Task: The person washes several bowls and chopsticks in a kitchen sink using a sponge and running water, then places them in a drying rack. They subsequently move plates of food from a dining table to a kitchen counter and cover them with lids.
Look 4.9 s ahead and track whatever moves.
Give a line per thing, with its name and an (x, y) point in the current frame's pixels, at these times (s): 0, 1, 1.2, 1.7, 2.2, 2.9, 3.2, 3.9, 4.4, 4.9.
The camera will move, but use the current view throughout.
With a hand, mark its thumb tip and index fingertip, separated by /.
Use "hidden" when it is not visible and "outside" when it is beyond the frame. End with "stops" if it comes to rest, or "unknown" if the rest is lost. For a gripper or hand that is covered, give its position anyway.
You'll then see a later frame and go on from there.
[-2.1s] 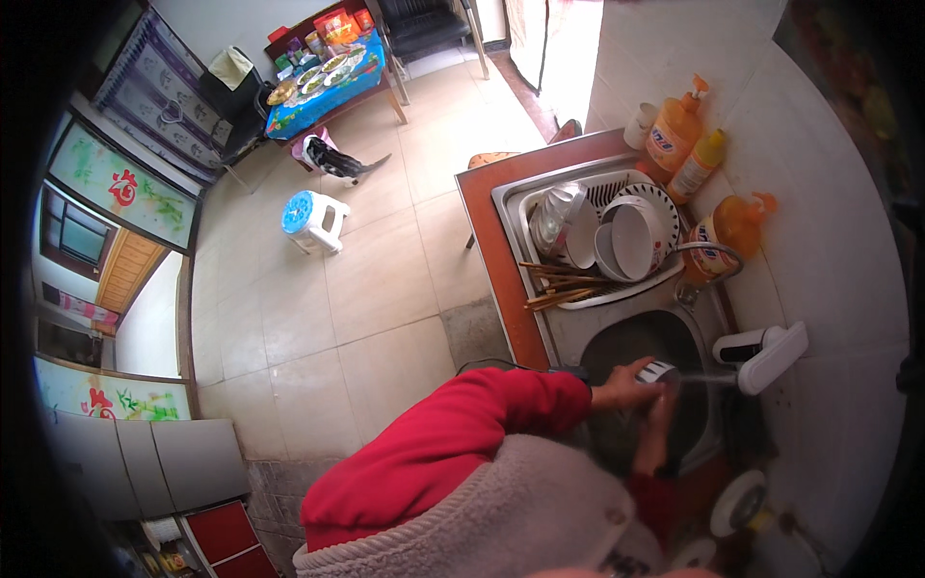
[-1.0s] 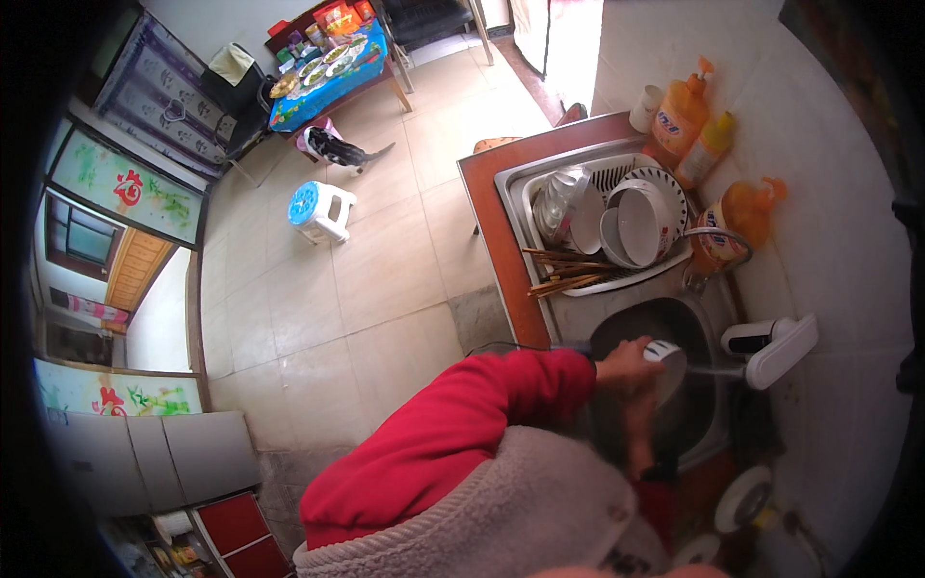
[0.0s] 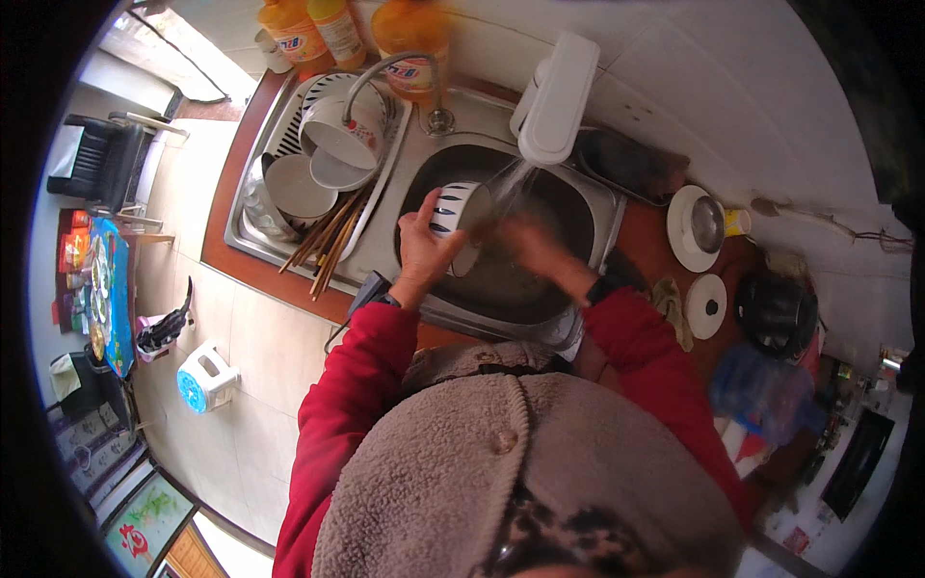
white bowl with blue leaf stripes: (461, 221) (486, 217) (511, 217) (523, 222) (524, 214) (529, 228) (514, 220) (492, 236) (491, 223) (484, 229)
yellow sponge: hidden hidden hidden hidden hidden hidden hidden (501, 232) (498, 229) (500, 260)
left hand: (451, 230)/(430, 190) (487, 233)/(478, 201) (498, 237)/(483, 202) (521, 262)/(495, 204) (518, 246)/(484, 195) (525, 274)/(501, 211) (521, 243)/(504, 205) (484, 250)/(470, 208) (481, 229)/(468, 192) (459, 273)/(466, 254)
right hand: (506, 247)/(500, 226) (504, 212)/(506, 208) (519, 230)/(517, 224) (525, 223)/(520, 202) (526, 214)/(524, 204) (538, 225)/(533, 207) (516, 214)/(510, 198) (506, 220)/(504, 203) (491, 235)/(493, 222) (509, 247)/(504, 246)

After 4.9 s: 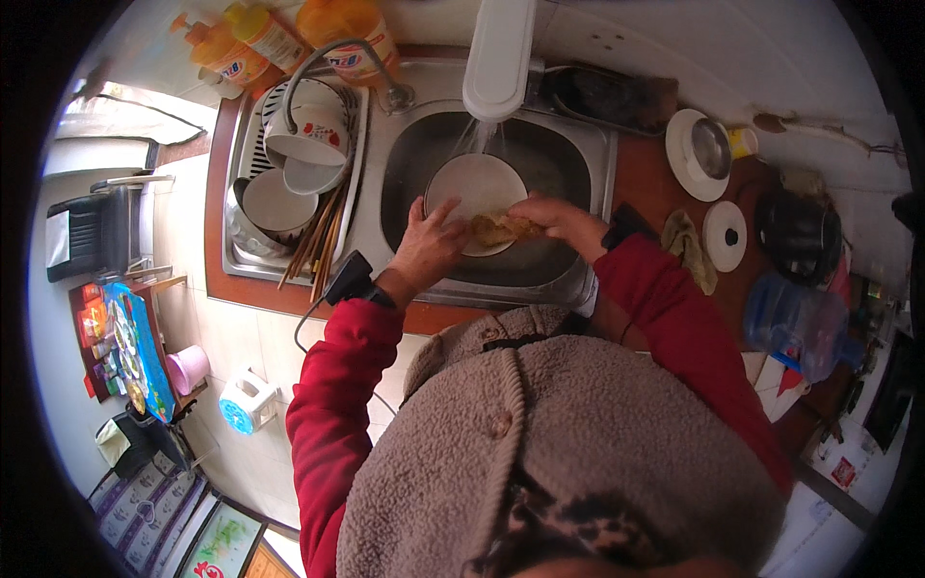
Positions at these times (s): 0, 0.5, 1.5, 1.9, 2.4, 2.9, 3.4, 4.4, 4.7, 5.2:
white bowl with blue leaf stripes: (476, 202) (481, 212) (461, 197) (490, 200) (288, 206) (216, 130) (231, 139) (246, 138) (243, 136) (239, 143)
yellow sponge: (502, 228) (494, 195) (467, 182) (502, 192) (535, 202) (531, 225) (533, 219) (533, 158) (531, 147) (538, 145)
left hand: (459, 252)/(463, 231) (476, 219)/(484, 224) (458, 197)/(481, 198) (463, 214)/(485, 221) (267, 239)/(287, 205) (201, 154)/(195, 138) (224, 162)/(216, 142) (238, 156)/(240, 141) (234, 163)/(242, 154) (301, 228)/(288, 218)
right hand: (507, 213)/(503, 213) (520, 205)/(508, 178) (477, 194)/(479, 170) (496, 211)/(491, 181) (532, 175)/(525, 186) (528, 201)/(524, 213) (535, 196)/(528, 203) (531, 110)/(521, 114) (536, 91)/(527, 95) (536, 90)/(531, 95)

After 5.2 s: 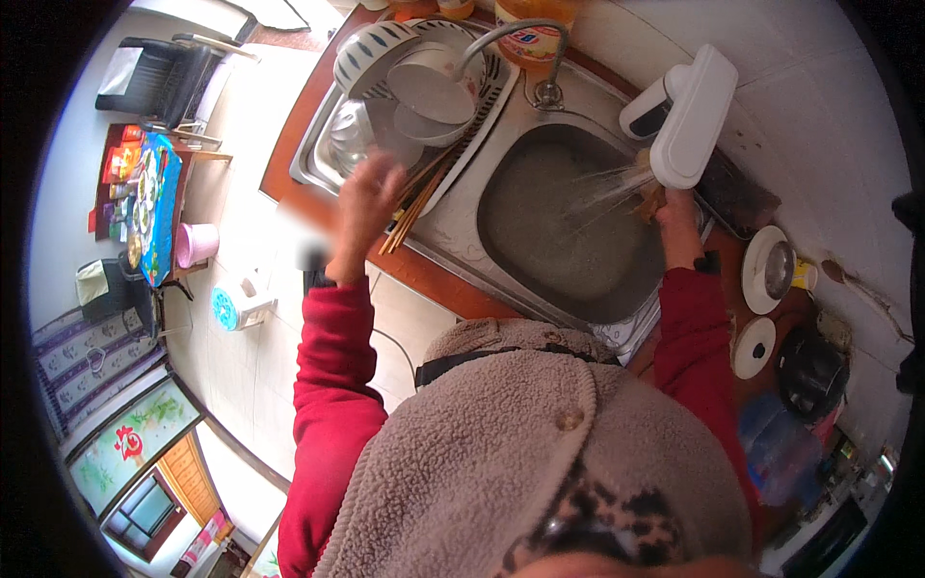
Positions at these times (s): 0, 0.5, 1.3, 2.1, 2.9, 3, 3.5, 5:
yellow sponge: (649, 201) (621, 220) (739, 184) stops
bundle of wooden chopsticks: (415, 199) (415, 199) (429, 182) (375, 236) (551, 275) (551, 274) (530, 280) (639, 207)
left hand: (401, 170)/(389, 153) (400, 218)/(394, 208) (396, 199)/(392, 194) (358, 273)/(356, 277) (415, 206)/(403, 197) (410, 204)/(403, 198) (388, 273)/(386, 275) (550, 215)/(555, 222)
right hand: (667, 151)/(657, 151) (642, 202)/(638, 201) (644, 216)/(657, 188) (579, 258)/(583, 232) (566, 216)/(561, 215) (565, 217)/(559, 217) (544, 219)/(531, 217) (651, 171)/(642, 177)

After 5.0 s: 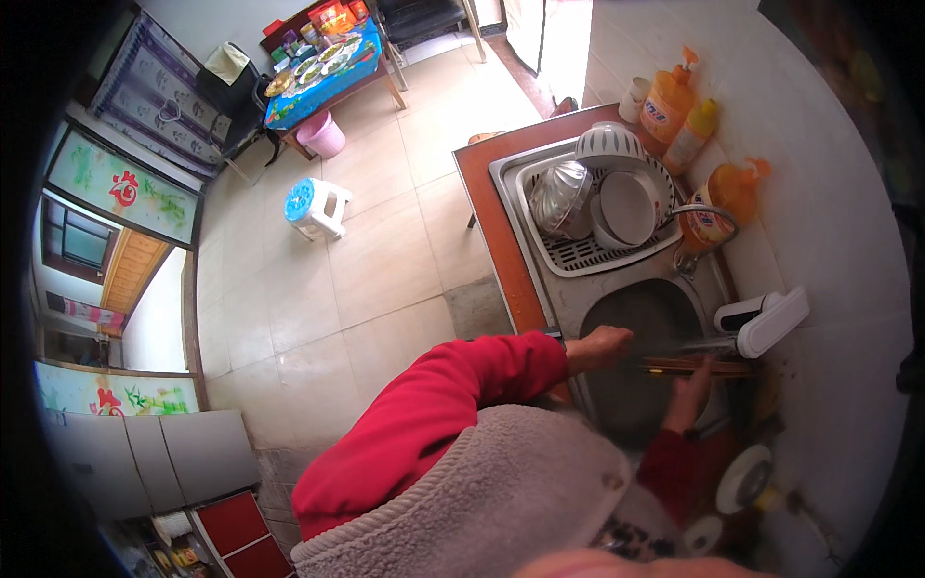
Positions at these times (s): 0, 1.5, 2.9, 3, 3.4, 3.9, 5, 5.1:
bundle of wooden chopsticks: (694, 367) (644, 368) (620, 339) (619, 345) (624, 351) (593, 309) (627, 542) outside
olive dishcloth: hidden hidden (667, 521) (664, 518) (606, 494) (584, 468) outside outside
left hand: (632, 337)/(630, 345) (623, 382)/(623, 387) (583, 349)/(586, 359) (583, 354)/(585, 364) (585, 356)/(588, 364) (548, 323)/(555, 330) (575, 534)/(578, 532) (545, 570)/(550, 567)
right hand: (710, 354)/(701, 354) (681, 346)/(678, 342) (669, 505)/(690, 507) (670, 501)/(688, 499) (600, 484)/(616, 473) (580, 444)/(599, 433) outside outside

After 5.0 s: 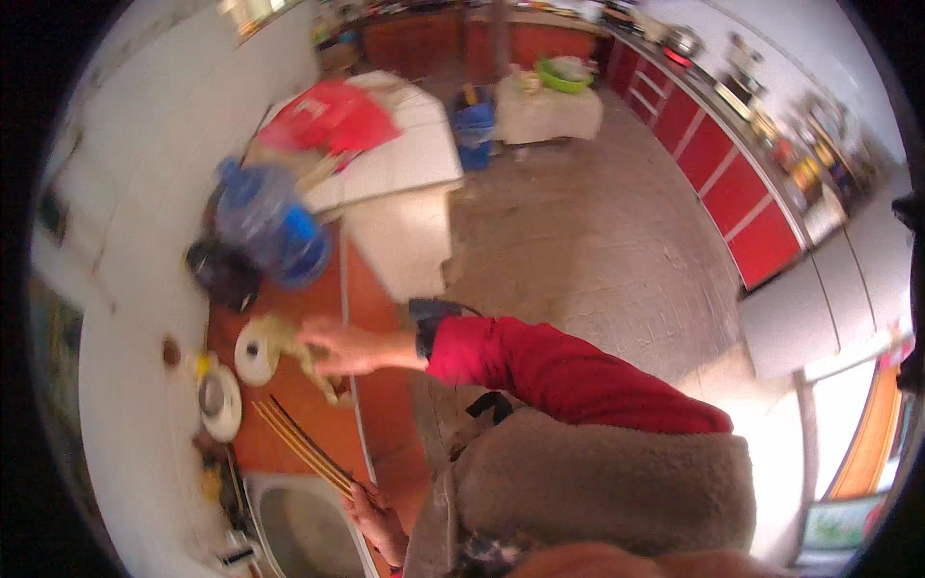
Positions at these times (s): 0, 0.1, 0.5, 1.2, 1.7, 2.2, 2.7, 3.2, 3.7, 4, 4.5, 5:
bundle of wooden chopsticks: (306, 447) (333, 384) (562, 238) (681, 186) (732, 199) (751, 126) (761, 59) stops
olive dishcloth: (296, 351) (329, 338) (329, 338) hidden hidden hidden hidden hidden hidden hidden hidden hidden
left hand: (356, 483)/(356, 474) (385, 430)/(382, 422) (540, 264)/(540, 242) (654, 169)/(667, 160) (587, 161)/(583, 156) (596, 145)/(592, 146) (621, 121)/(617, 124) (629, 122)/(625, 123) (631, 128)/(629, 127) (634, 121)/(632, 121) (627, 109)/(622, 110) (650, 124)/(646, 123)
right hand: (322, 365)/(299, 336) (372, 341)/(357, 319) (586, 209)/(572, 215) (697, 174)/(691, 177) (742, 190)/(739, 196) (758, 123)/(758, 127) (773, 58)/(774, 62) (769, 55)/(771, 58) (766, 59)/(771, 60) (752, 50)/(753, 49) (707, 124)/(708, 127) (658, 193)/(656, 197)

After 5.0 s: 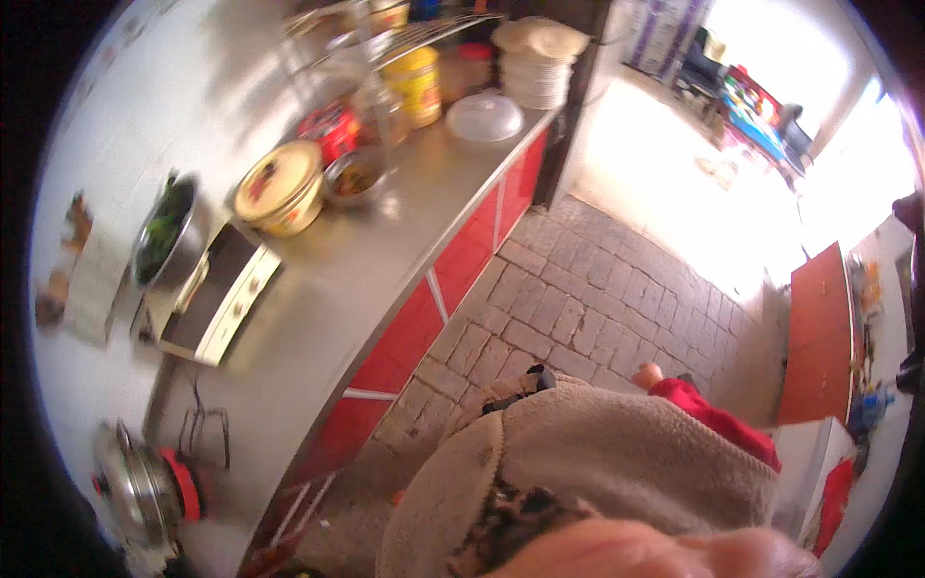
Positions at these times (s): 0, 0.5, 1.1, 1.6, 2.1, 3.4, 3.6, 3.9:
left hand: (413, 484)/(414, 490) (473, 346)/(468, 353) (618, 170)/(612, 171) unknown
right hand: (634, 378)/(637, 377) (652, 370)/(652, 370) (682, 367)/(679, 373) (743, 305)/(742, 309) (761, 281)/(760, 285) (777, 227)/(776, 227) (779, 218)/(777, 219) (781, 196)/(779, 196)

